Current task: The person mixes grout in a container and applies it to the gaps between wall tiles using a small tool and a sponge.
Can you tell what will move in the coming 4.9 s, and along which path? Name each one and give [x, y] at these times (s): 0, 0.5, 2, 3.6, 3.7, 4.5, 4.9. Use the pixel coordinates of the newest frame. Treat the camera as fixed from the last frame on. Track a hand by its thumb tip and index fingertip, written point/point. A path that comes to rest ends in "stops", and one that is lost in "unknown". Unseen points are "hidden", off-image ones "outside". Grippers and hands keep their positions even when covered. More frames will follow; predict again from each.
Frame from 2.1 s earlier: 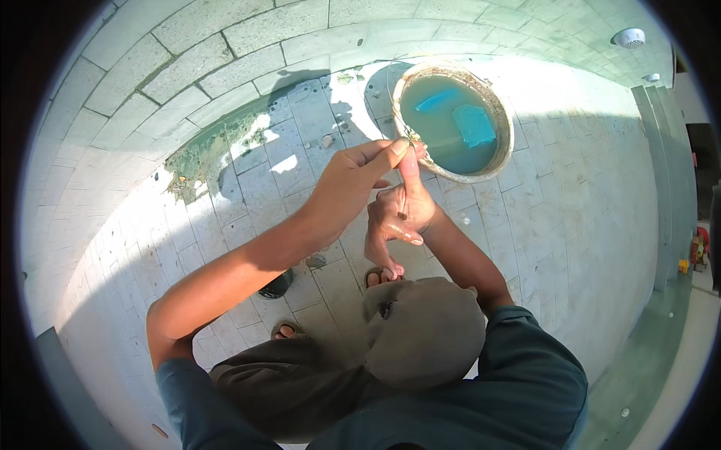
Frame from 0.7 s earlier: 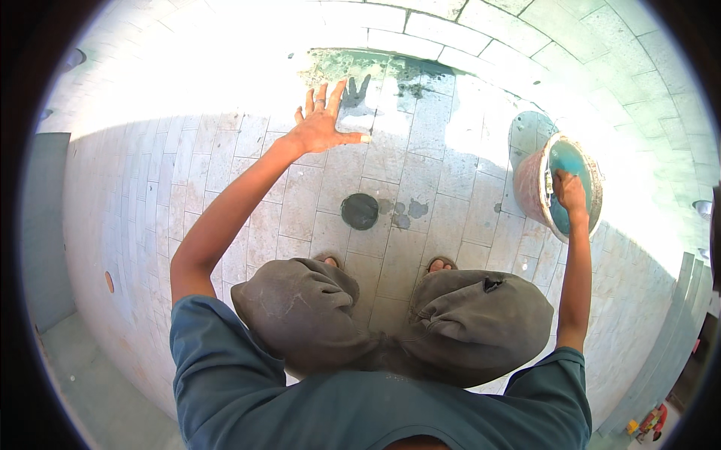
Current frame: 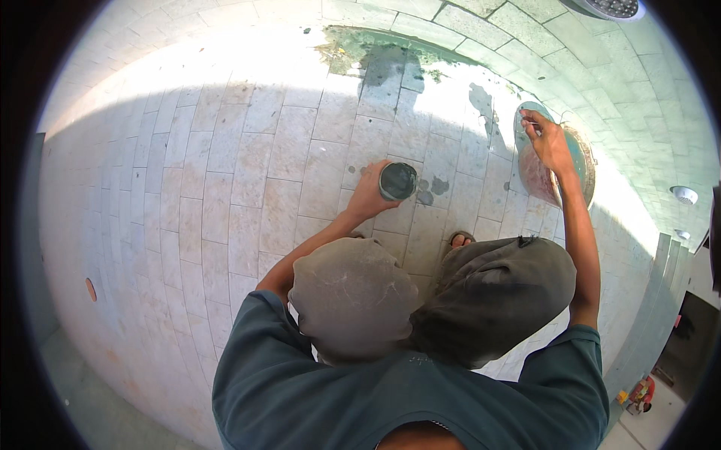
grout-smeared plastic cup: [397, 181] [345, 129] [533, 74] [499, 23] [499, 23] [504, 34] [503, 36]
left hand: [402, 203]/[391, 161] [374, 152]/[338, 96] [497, 105]/[478, 24] [476, 44]/outside [473, 45]/outside [487, 57]/outside [485, 60]/outside
right hand: [525, 127]/[524, 114] [350, 127]/[367, 123] [537, 168]/[538, 158] [543, 164]/[546, 164] [542, 162]/[546, 163] [545, 171]/[546, 161] [552, 158]/[547, 165]

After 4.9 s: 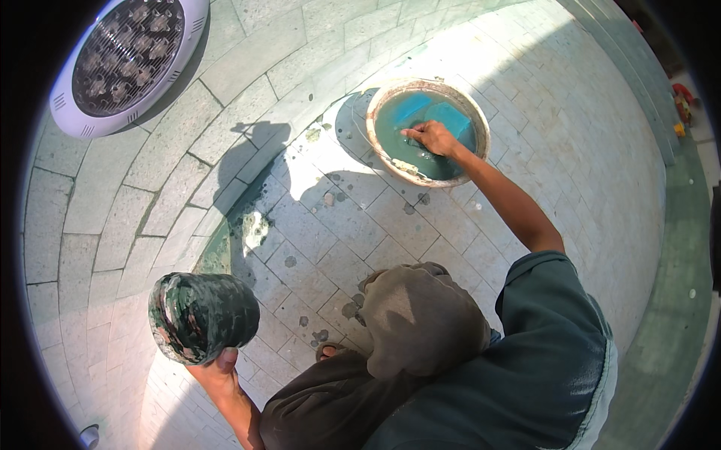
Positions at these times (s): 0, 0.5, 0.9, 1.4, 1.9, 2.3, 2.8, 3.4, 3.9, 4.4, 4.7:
grout-smeared plastic cup: [204, 317] [204, 318] [204, 317] [204, 319] [206, 319] [207, 319] [207, 311] [204, 314] [202, 318] [202, 317] [200, 302]
small dark grout spatula: hidden [421, 144] [418, 135] [421, 135] [424, 134] [418, 136] [415, 130] [423, 138] [418, 139] [407, 137] [403, 139]
left hand: [231, 346]/[168, 306] [228, 349]/[167, 308] [231, 350]/[169, 305] [230, 355]/[173, 306] [231, 352]/[171, 307] [237, 353]/[175, 303] [246, 345]/[178, 288] [246, 349]/[177, 288] [242, 350]/[178, 292] [223, 349]/[175, 308] [208, 323]/[174, 295]
right hand: [403, 135]/[410, 137] [406, 135]/[405, 133] [409, 145]/[417, 130] [405, 133]/[424, 144] [416, 144]/[409, 133] [409, 145]/[417, 139] [411, 135]/[421, 136] [418, 142]/[417, 134] [410, 144]/[415, 139] [404, 143]/[413, 143] [404, 157]/[396, 138]

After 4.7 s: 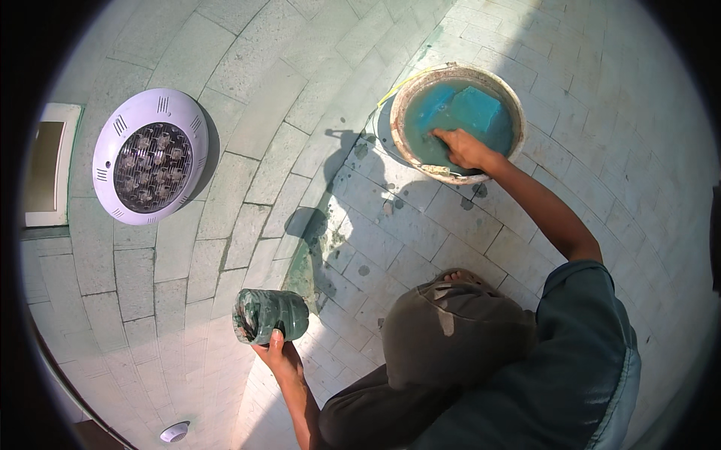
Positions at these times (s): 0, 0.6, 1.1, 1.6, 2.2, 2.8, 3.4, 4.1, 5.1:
grout-smeared plastic cup: [270, 316] [271, 287] [268, 296] [266, 310] [284, 314] [312, 316] [316, 316] [321, 315] [331, 311]
small dark grout spatula: [441, 134] [430, 140] [436, 137] [447, 134] [352, 181] [306, 312] hidden hidden [330, 306]
left hand: [274, 331]/[252, 312] [273, 299]/[250, 281] [268, 312]/[251, 290] [271, 333]/[250, 306] [308, 331]/[267, 305] [343, 324]/[282, 312] [343, 325]/[294, 300] [348, 327]/[298, 300] [355, 321]/[305, 298]
right hand: [447, 152]/[434, 135] [443, 149]/[438, 138] [433, 141]/[438, 137] [443, 138]/[444, 120] [360, 190]/[341, 174] [316, 311]/[298, 307] [320, 303]/[313, 305] [322, 312]/[317, 306] [334, 308]/[336, 298]

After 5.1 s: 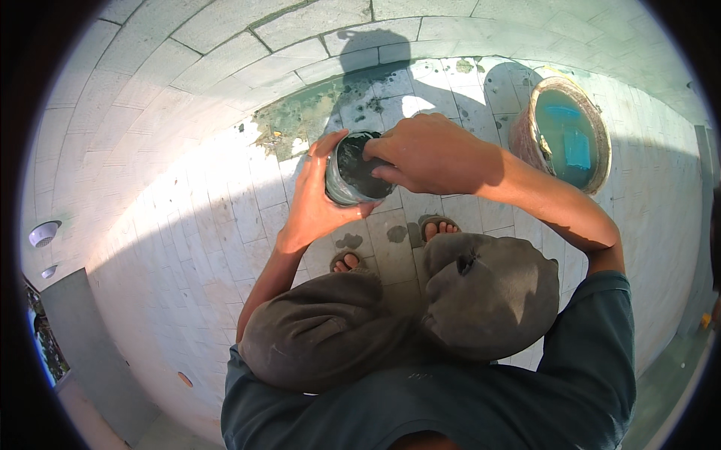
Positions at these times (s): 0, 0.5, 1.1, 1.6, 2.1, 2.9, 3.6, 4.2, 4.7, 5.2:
grout-smeared plastic cup: [358, 170] [358, 169] [360, 177] [351, 169] [328, 165] stops
small dark grout spatula: [375, 164] [370, 153] [379, 170] [385, 134] [502, 36] [568, 24] [571, 23] [549, 22] [521, 16] [524, 10]
left hand: [373, 201]/[343, 131] [369, 201]/[336, 131] [369, 208]/[353, 137] [364, 200]/[328, 135] [350, 196]/[310, 137] [349, 196]/[307, 140] stops
right hand: [382, 170]/[387, 161] [391, 143]/[381, 143] [375, 183]/[369, 172] [415, 130]/[394, 131] [516, 56]/[503, 38] [565, 27]/[569, 28] [567, 25]/[574, 26] [543, 24]/[551, 21] [518, 23]/[526, 18] [516, 17]/[526, 9]

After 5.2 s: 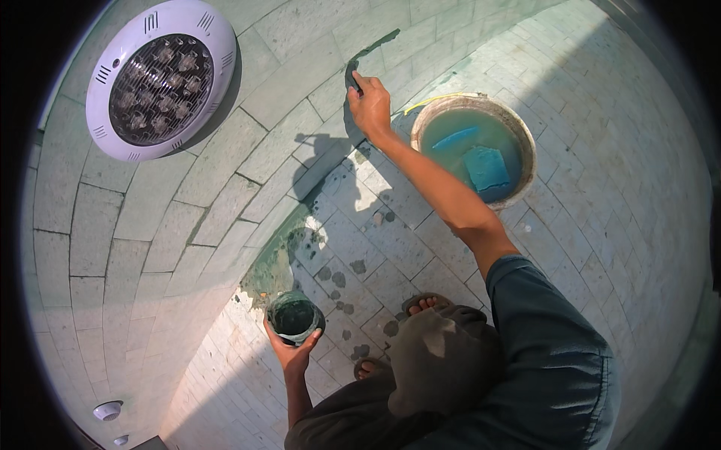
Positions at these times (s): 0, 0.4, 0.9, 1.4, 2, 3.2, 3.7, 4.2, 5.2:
small dark grout spatula: [353, 77] [385, 59] [322, 104] [366, 70] [382, 60] [393, 32] [360, 34] [355, 32] [406, 9]
left hand: [320, 331]/[272, 306] [318, 332]/[269, 308] [320, 331]/[273, 305] [318, 330]/[272, 304] [314, 331]/[269, 306] [312, 330]/[267, 306] [310, 328]/[264, 304] [305, 313]/[262, 294] [307, 331]/[264, 308]
right hand: [351, 90]/[354, 74] [384, 68]/[392, 58] [329, 119]/[328, 104] [368, 83]/[373, 70] [382, 68]/[387, 58] [390, 41]/[398, 35] [361, 47]/[366, 33] [361, 43]/[361, 29] [403, 17]/[414, 7]

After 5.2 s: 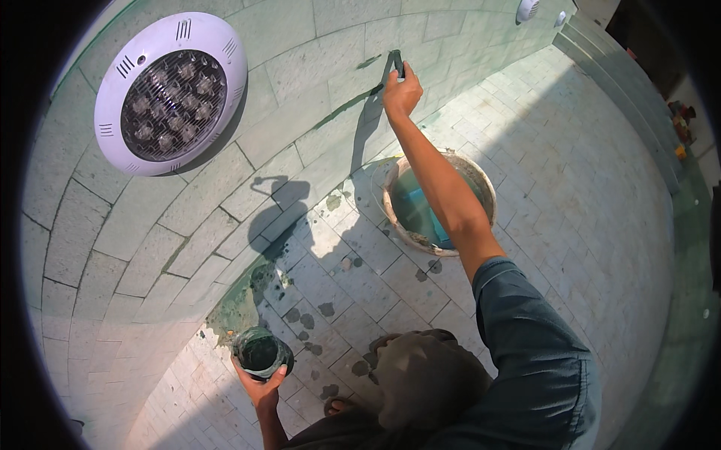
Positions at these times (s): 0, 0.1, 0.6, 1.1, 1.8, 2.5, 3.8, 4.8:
grout-smeared plastic cup: [259, 352] [260, 348] [257, 351] [260, 347] [278, 343] [271, 344] [265, 337] [252, 350]
small dark grout spatula: [398, 64] [397, 63] [379, 72] [413, 56] [289, 324] [276, 323] [406, 65] [425, 202]
left hand: [283, 366]/[237, 342] [284, 363]/[238, 339] [281, 363]/[235, 338] [283, 359]/[237, 334] [303, 362]/[250, 329] [299, 359]/[245, 331] [290, 352]/[240, 327] [279, 362]/[229, 341]
right hand: [393, 72]/[404, 63] [390, 72]/[399, 60] [383, 77]/[381, 70] [412, 56]/[420, 52] [303, 323]/[281, 315] [284, 314]/[276, 314] [395, 69]/[402, 62] [432, 230]/[448, 189]

